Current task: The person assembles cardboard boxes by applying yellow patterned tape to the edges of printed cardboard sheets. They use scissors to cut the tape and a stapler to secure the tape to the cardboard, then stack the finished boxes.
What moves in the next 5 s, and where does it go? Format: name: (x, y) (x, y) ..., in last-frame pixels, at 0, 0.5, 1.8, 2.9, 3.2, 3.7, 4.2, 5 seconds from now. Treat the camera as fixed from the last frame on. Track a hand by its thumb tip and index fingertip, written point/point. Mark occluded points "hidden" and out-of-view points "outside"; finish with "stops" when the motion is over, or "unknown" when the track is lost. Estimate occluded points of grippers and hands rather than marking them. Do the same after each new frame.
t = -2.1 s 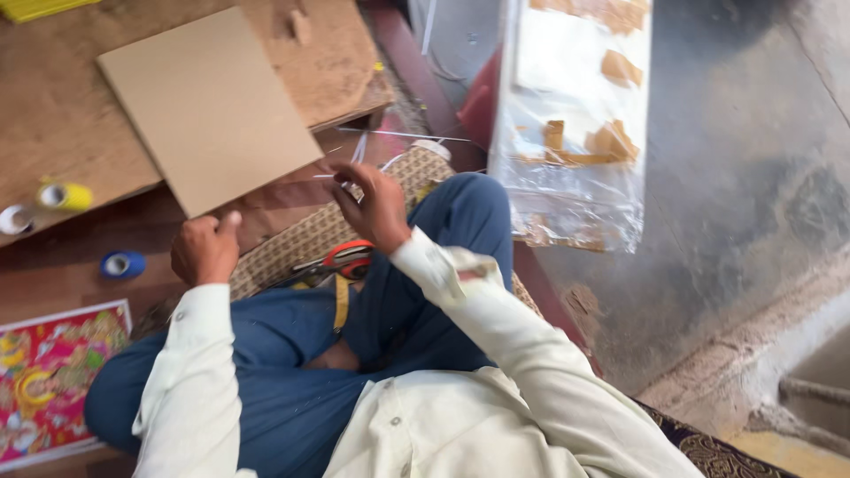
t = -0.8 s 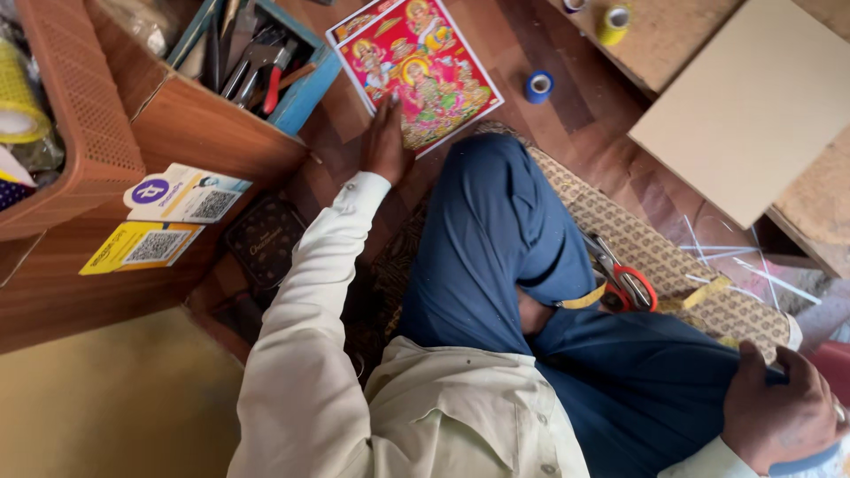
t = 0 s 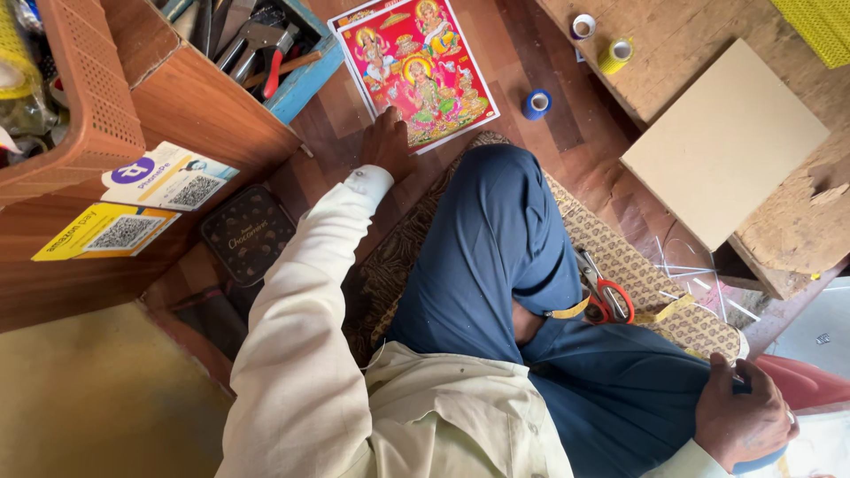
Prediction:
red deity poster: (416, 72) (423, 77) (440, 42) outside (796, 69) (671, 129) (673, 130) (695, 143)
red deity poster: hidden (381, 15) (436, 44) (436, 72) stops
left hand: (410, 150)/(402, 123) (411, 140)/(415, 104) (465, 112)/(476, 104) outside (706, 143)/(732, 143) (586, 184)/(609, 164) (590, 198)/(624, 151) (597, 162)/(630, 135)
right hand: (715, 377)/(735, 379) (711, 373)/(731, 374) (703, 368)/(719, 369) (714, 357)/(732, 365) (808, 343)/(772, 311) (692, 251)/(689, 247) (700, 226)/(730, 220) (661, 243)/(692, 233)

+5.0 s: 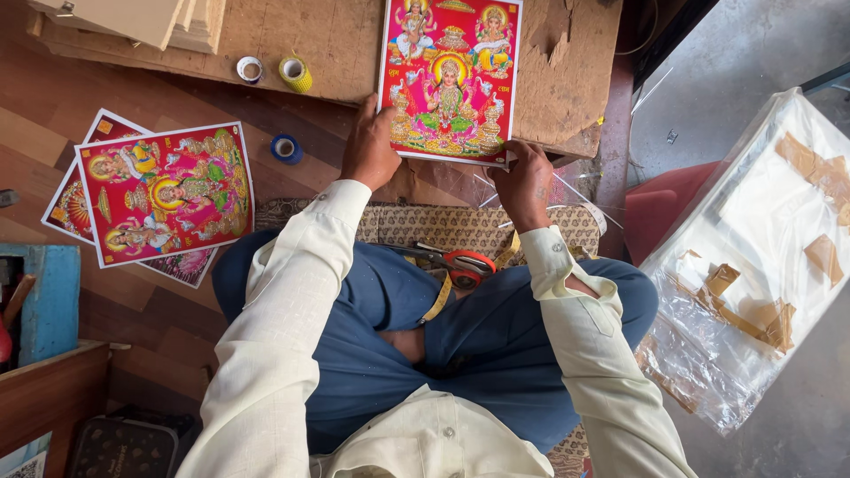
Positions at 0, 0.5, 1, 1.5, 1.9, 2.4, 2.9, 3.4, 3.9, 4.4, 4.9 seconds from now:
red deity poster: (450, 73) (451, 75) (448, 75) (449, 74) (448, 77) (448, 81) (448, 77) (448, 75) (448, 73) (476, 98) (446, 112)
left hand: (390, 146)/(396, 106) (404, 156)/(395, 110) (401, 154)/(394, 118) (403, 154)/(381, 87) (398, 154)/(374, 94) (393, 147)/(389, 127) (396, 153)/(384, 117) (399, 153)/(382, 115) (407, 157)/(385, 121) (465, 174)/(454, 182) (372, 111)/(357, 97)
right hand: (490, 170)/(505, 145) (490, 171)/(505, 143) (488, 167)/(499, 146) (487, 167)/(503, 146) (488, 169)/(504, 146) (490, 166)/(502, 149) (485, 166)/(501, 148) (485, 166)/(499, 145) (487, 164)/(503, 148) (524, 175)/(534, 176) (559, 173)/(556, 175)

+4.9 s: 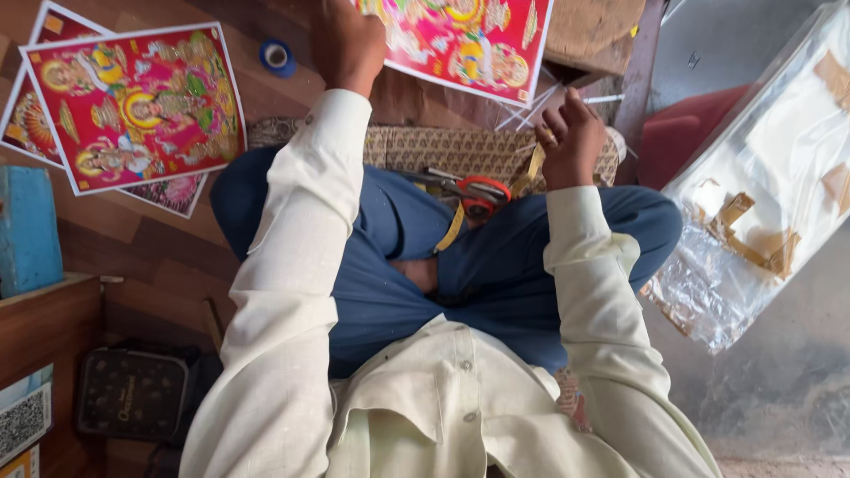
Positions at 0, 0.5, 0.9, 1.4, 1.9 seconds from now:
red deity poster: (458, 19) (446, 24) (444, 10) (441, 16) (448, 31)
orange-handled scissors: (467, 189) (469, 175) (466, 228) (504, 197) (501, 174)
left hand: (373, 15)/outside (473, 89)/(472, 98) (464, 76)/(465, 83) (497, 92)/(498, 95) (504, 107)/(503, 107)
right hand: (576, 96)/(570, 99) (476, 198)/(479, 178) (477, 237)/(467, 233) (513, 210)/(484, 207) (500, 183)/(484, 177)

